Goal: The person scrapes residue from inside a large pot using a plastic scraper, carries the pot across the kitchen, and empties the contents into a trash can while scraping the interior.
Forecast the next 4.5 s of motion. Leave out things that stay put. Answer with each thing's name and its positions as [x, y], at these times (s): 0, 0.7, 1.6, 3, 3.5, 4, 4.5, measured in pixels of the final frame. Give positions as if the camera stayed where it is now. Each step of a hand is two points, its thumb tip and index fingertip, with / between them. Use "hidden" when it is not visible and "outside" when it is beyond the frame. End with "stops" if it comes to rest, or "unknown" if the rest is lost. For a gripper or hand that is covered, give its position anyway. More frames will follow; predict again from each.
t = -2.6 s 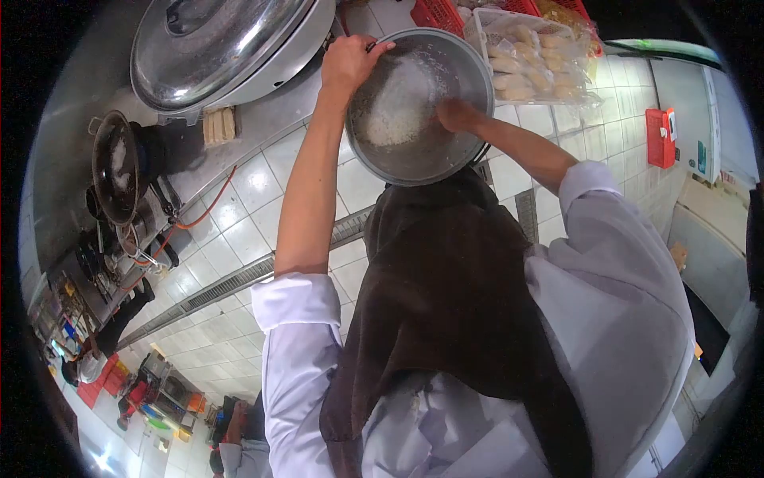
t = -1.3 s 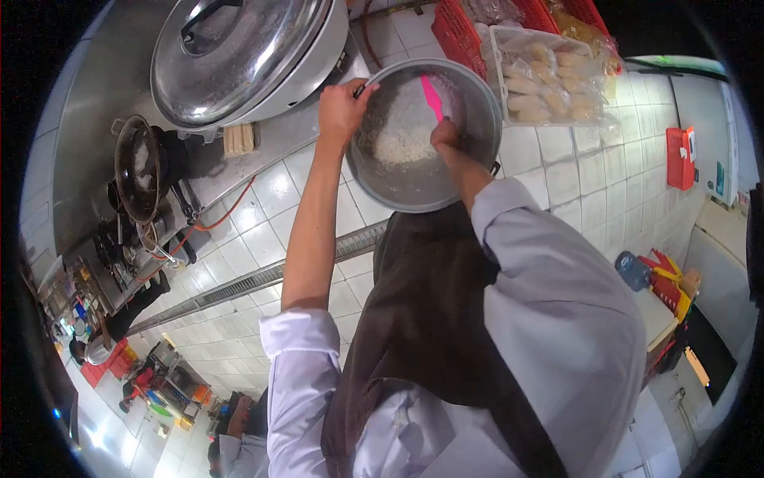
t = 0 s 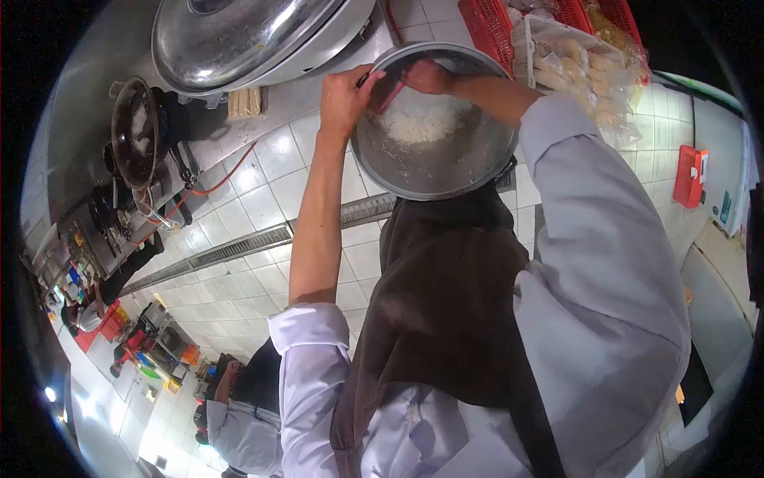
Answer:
large metal pot: [432, 122] [429, 127] [410, 163] [476, 425] [502, 441] stops
pink plastic scraper: [389, 98] hidden [417, 109] [438, 431] [490, 422] [492, 414] [484, 424]
left hand: [383, 74]/[374, 68] [376, 77]/[361, 77] [362, 134]/[355, 139] [501, 427]/[504, 423] [515, 445]/[518, 445] [517, 438]/[520, 437] [514, 439]/[516, 439]
right hand: [409, 82]/[409, 80] [398, 116]/[399, 107] [454, 87]/[450, 84] [440, 427]/[436, 423] [484, 419]/[484, 417] [489, 411]/[488, 409] [482, 421]/[480, 418]

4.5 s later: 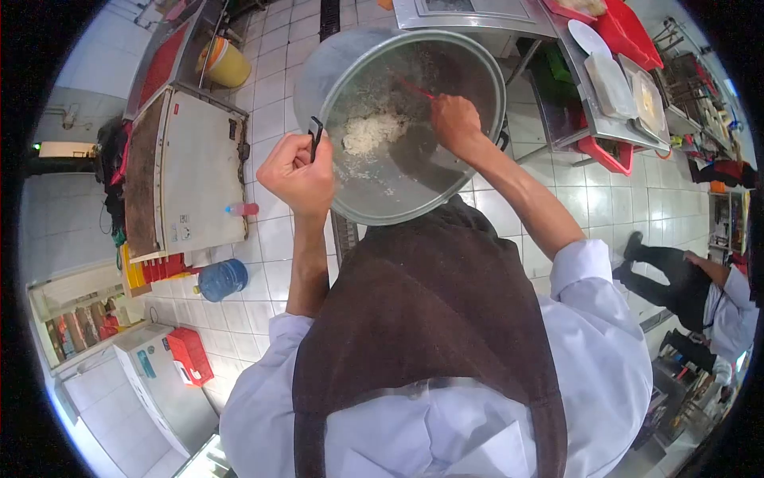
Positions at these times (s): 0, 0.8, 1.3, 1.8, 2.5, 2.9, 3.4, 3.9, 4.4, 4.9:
large metal pot: [406, 125] [409, 114] [377, 126] [365, 136] [349, 135] [344, 135] [361, 111] [431, 139] [433, 157] [434, 151]
pink plastic scraper: [421, 93] [375, 75] [352, 96] [324, 133] [340, 139] [318, 86] [350, 92] [377, 150] [393, 184] [393, 181]
left hand: [320, 135]/[314, 147] [328, 118]/[324, 134] [302, 89]/[287, 100] [276, 115]/[265, 132] [265, 125]/[257, 140] [275, 99]/[261, 122] [302, 125]/[296, 137] [401, 170]/[395, 181] [404, 191]/[400, 202] [410, 186]/[404, 197]
right hand: [434, 116]/[440, 120] [395, 104]/[397, 91] [379, 95]/[376, 91] [344, 109]/[335, 100] [344, 127]/[342, 126] [330, 81]/[330, 75] [374, 114]/[374, 108] [391, 172]/[393, 162] [380, 206]/[384, 194] [386, 199]/[393, 190]

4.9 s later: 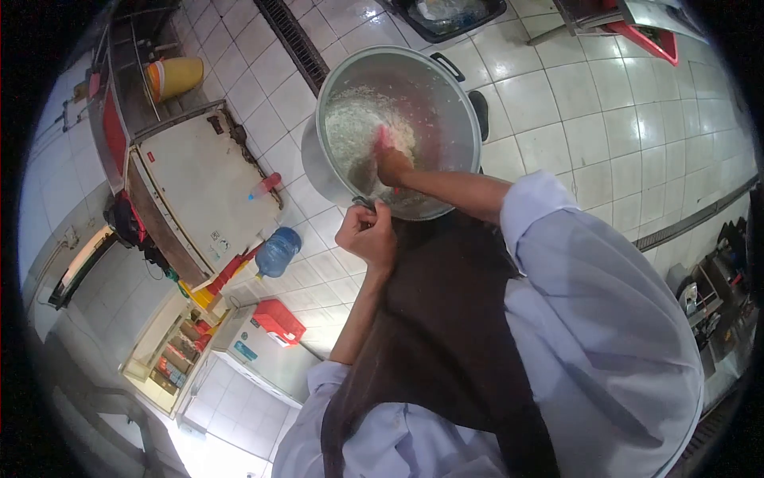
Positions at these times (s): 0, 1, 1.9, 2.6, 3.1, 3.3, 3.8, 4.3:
large metal pot: [395, 133] [394, 137] [388, 45] outside outside outside outside outside
pink plastic scraper: [381, 141] [393, 139] [474, 25] [559, 9] [557, 13] [563, 17] [542, 3] outside
left hand: [378, 199]/[375, 218] [389, 201]/[385, 217] [342, 28]/[331, 37] outside [414, 10]/[400, 14] [414, 7]/[401, 13] [410, 5]/[407, 10] [411, 22]/[407, 28]
right hand: [379, 167]/[385, 150] [378, 179]/[374, 173] [465, 33]/[469, 32] [525, 6]/[529, 15] outside outside outside outside

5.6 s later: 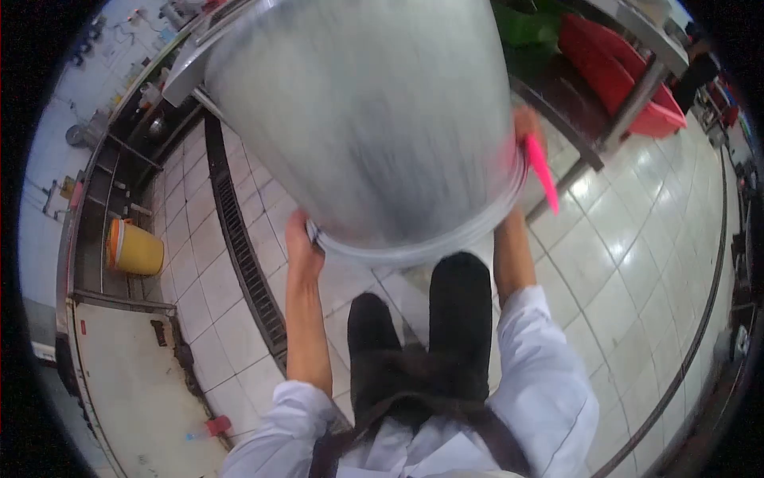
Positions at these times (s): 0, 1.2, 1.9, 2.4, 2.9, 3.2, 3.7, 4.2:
large metal pot: [370, 119] [354, 65] [385, 74] [269, 233] [223, 334] [257, 350] [271, 416] [278, 423]
pink plastic scraper: [540, 170] [624, 125] [624, 142] hidden hidden hidden [312, 397] [316, 410]
left hand: [300, 207]/[313, 198] [188, 232]/[179, 240] [241, 183]/[231, 201] unknown
right hand: [515, 127]/[516, 147] [596, 96]/[576, 80] [572, 105]/[575, 70] unknown

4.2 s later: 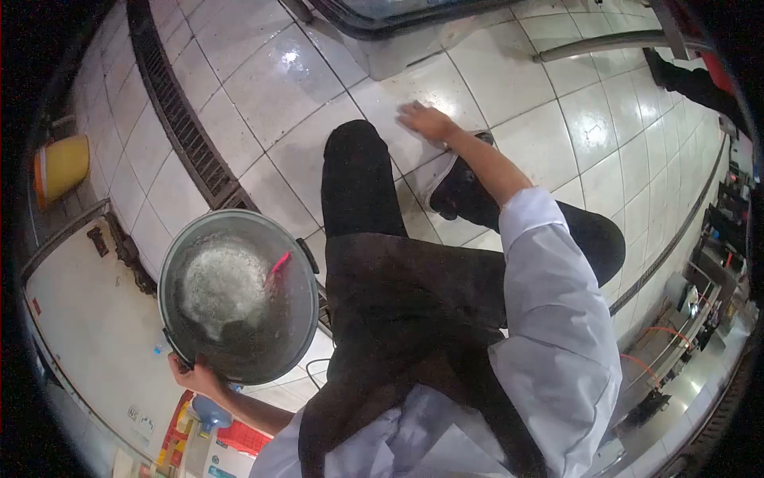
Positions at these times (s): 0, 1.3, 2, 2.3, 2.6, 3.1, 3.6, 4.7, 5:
pink plastic scraper: [279, 264] [206, 384] hidden hidden hidden hidden outside hidden outside
right hand: [417, 123]/[399, 117] [353, 399]/[342, 350] unknown

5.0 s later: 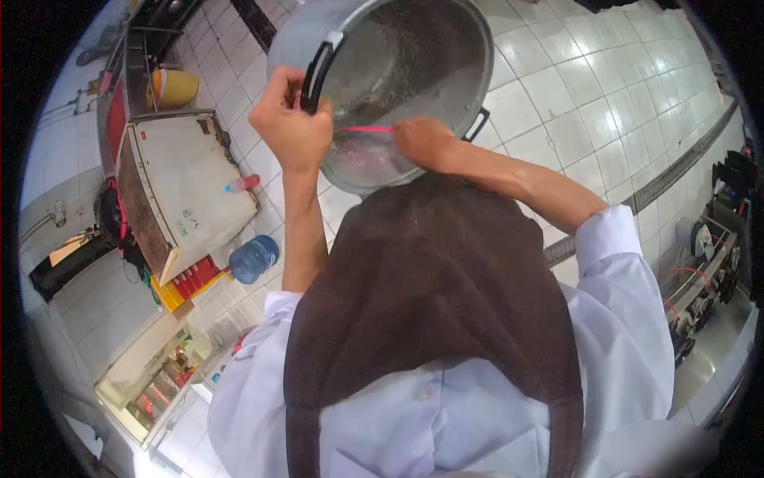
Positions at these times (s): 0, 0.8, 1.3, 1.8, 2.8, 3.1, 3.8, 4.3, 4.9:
large metal pot: [386, 86] [402, 89] [410, 98] [420, 100] [411, 104] [410, 109] [410, 106] [404, 104] [405, 110]
pink plastic scraper: [372, 129] [426, 72] [416, 80] [391, 111] [339, 90] [342, 124] [353, 62] [357, 77] [362, 94]
left hand: [316, 102]/[308, 88] [332, 81]/[333, 64] [351, 97]/[354, 79] [354, 98]/[361, 83] [334, 105]/[330, 83] [335, 105]/[337, 89] [323, 99]/[319, 84] [317, 101]/[313, 85] [324, 111]/[321, 104]
right hand: [403, 139]/[407, 142] [437, 96]/[433, 90] [419, 91]/[416, 86] [401, 133]/[399, 127] [360, 126]/[359, 122] [368, 145]/[373, 148] [359, 71]/[349, 61] [371, 40]/[366, 35] [363, 58]/[359, 54]

